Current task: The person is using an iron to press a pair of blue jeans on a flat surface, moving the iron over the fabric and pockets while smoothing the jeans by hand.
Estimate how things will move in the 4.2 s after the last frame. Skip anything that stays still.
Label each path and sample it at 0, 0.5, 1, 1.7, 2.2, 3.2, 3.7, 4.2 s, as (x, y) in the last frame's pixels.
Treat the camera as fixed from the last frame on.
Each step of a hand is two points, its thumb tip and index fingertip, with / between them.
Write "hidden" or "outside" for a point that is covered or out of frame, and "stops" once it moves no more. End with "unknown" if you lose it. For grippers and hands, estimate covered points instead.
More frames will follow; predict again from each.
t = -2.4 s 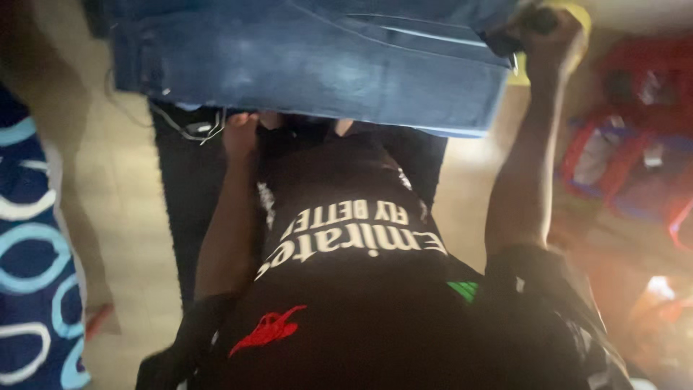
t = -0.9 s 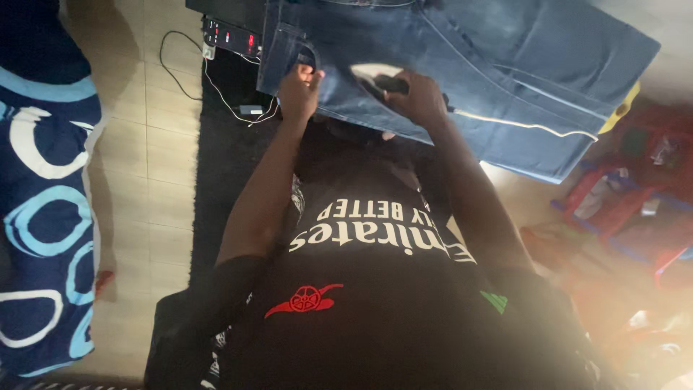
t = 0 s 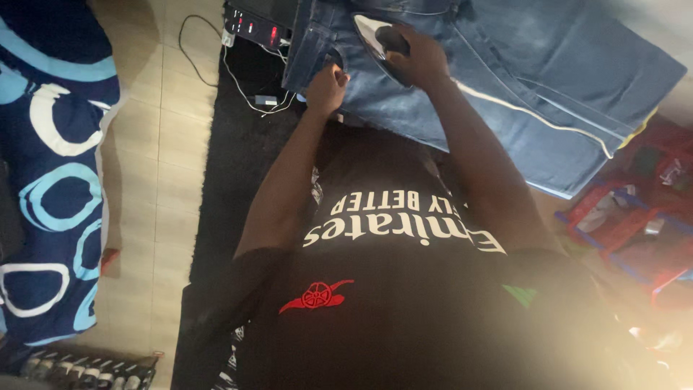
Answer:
electric clothes iron with white cord: (387, 46) (482, 106) (456, 87) (410, 53) (541, 74) (545, 115) (603, 103) (583, 100)
left hand: (349, 76)/(340, 76) (346, 77)/(331, 77) (310, 92)/(297, 95) (316, 78)/(309, 77) (532, 135)/(531, 102) (535, 73)/(549, 107) (579, 66)/(586, 107) (567, 68)/(569, 107)
right hand: (388, 60)/(393, 33) (481, 113)/(479, 98) unknown

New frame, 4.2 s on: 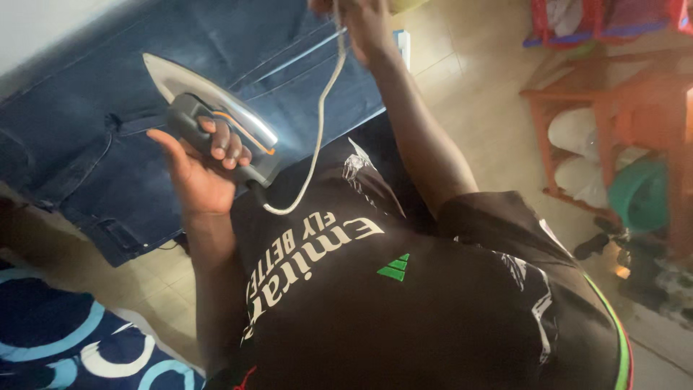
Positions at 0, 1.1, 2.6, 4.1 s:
electric clothes iron with white cord: (214, 121) (168, 164) (153, 164) (142, 158)
left hand: (148, 139)/(211, 137) (138, 174)/(180, 142) (173, 178)/(167, 181) (219, 203)/(218, 198)
right hand: outside/(333, 1) (240, 109)/(245, 106) (159, 171)/(145, 155) (143, 162)/(130, 138)

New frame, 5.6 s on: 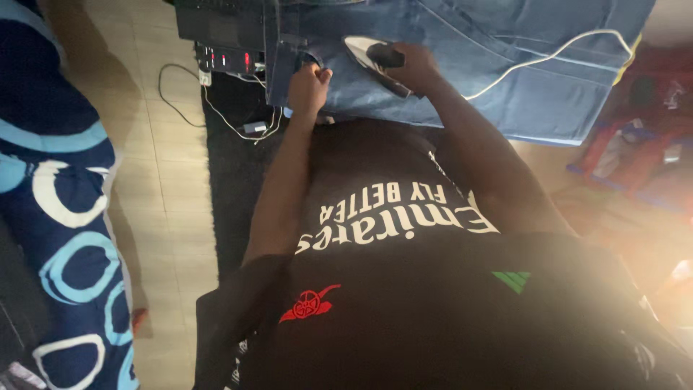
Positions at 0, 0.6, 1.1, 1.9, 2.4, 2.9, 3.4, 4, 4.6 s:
electric clothes iron with white cord: (381, 63) (365, 56) (370, 62) (376, 80) (376, 91) (372, 89) (377, 69) (360, 66) (346, 48)
left hand: (330, 69)/(320, 74) (326, 80)/(315, 82) (326, 83)/(318, 83) (323, 85)/(317, 84) (323, 84)/(318, 81) stops
right hand: (386, 68)/(390, 52) (374, 67)/(373, 47) (373, 72)/(367, 51) (379, 95)/(369, 75) (375, 103)/(366, 82) (373, 103)/(367, 84) (375, 79)/(382, 62) (360, 78)/(368, 57) (346, 58)/(354, 36)

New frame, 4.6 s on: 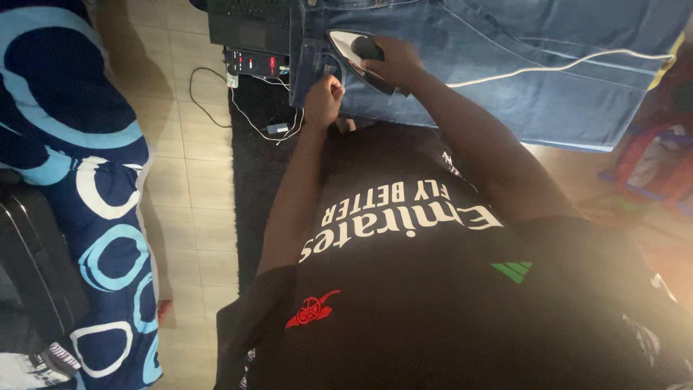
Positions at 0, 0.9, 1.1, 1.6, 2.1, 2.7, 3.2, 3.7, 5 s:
electric clothes iron with white cord: (363, 56) (360, 40) (359, 39) (364, 36) (369, 43) (369, 44) (371, 53) (385, 59) (390, 84)
right hand: (362, 65)/(371, 45) (360, 47)/(365, 26) (359, 48)/(364, 27) (366, 43)/(372, 22) (371, 45)/(373, 20) (371, 47)/(374, 33) (372, 61)/(375, 35) (389, 68)/(396, 51) (392, 94)/(387, 73)

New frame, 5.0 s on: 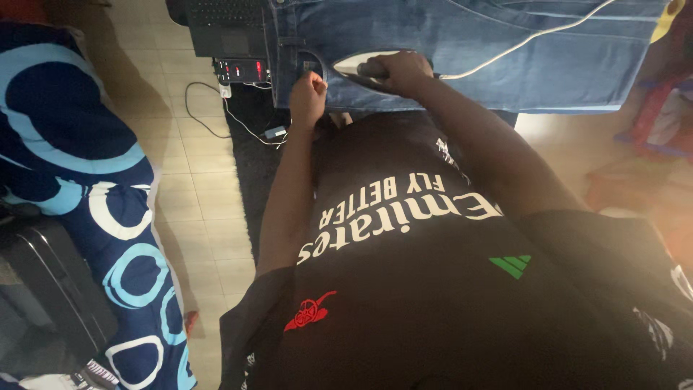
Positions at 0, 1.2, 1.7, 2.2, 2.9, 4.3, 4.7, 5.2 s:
electric clothes iron with white cord: (377, 71) (377, 79) (379, 82) (378, 90) stops
left hand: (327, 82)/(320, 81) (327, 82)/(320, 81) (324, 81)/(320, 79) (324, 80)/(321, 79) (299, 103)/(307, 110) (322, 106)/(328, 103) (321, 101)/(327, 104) (335, 105)/(329, 90)
right hand: (380, 81)/(371, 60) (383, 91)/(370, 71) (380, 95)/(370, 75) (380, 103)/(370, 81) (370, 98)/(365, 77) (372, 101)/(366, 81) (369, 97)/(368, 79) (371, 99)/(372, 86)

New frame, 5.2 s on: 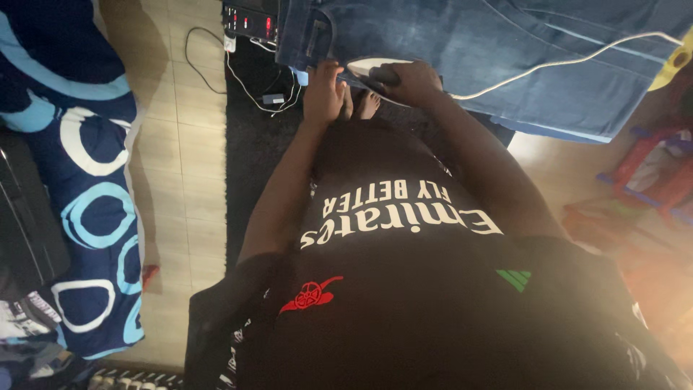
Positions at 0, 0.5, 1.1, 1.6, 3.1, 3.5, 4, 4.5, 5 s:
electric clothes iron with white cord: (387, 78) (396, 76) (403, 70) (404, 79) (359, 26) (374, 22) (394, 25) (421, 41) (425, 46)
left hand: (342, 85)/(339, 68) (339, 84)/(335, 62) (343, 84)/(334, 63) (344, 77)/(336, 53) (345, 88)/(330, 45) (345, 85)/(330, 44) (342, 83)/(326, 42) (339, 81)/(322, 39) (338, 82)/(319, 41)
right hand: (380, 86)/(384, 73) (388, 78)/(394, 65) (403, 75)/(408, 59) (399, 84)/(405, 69) (361, 38)/(366, 9) (365, 38)/(376, 13) (392, 38)/(401, 11) (419, 46)/(432, 25) (423, 51)/(436, 30)

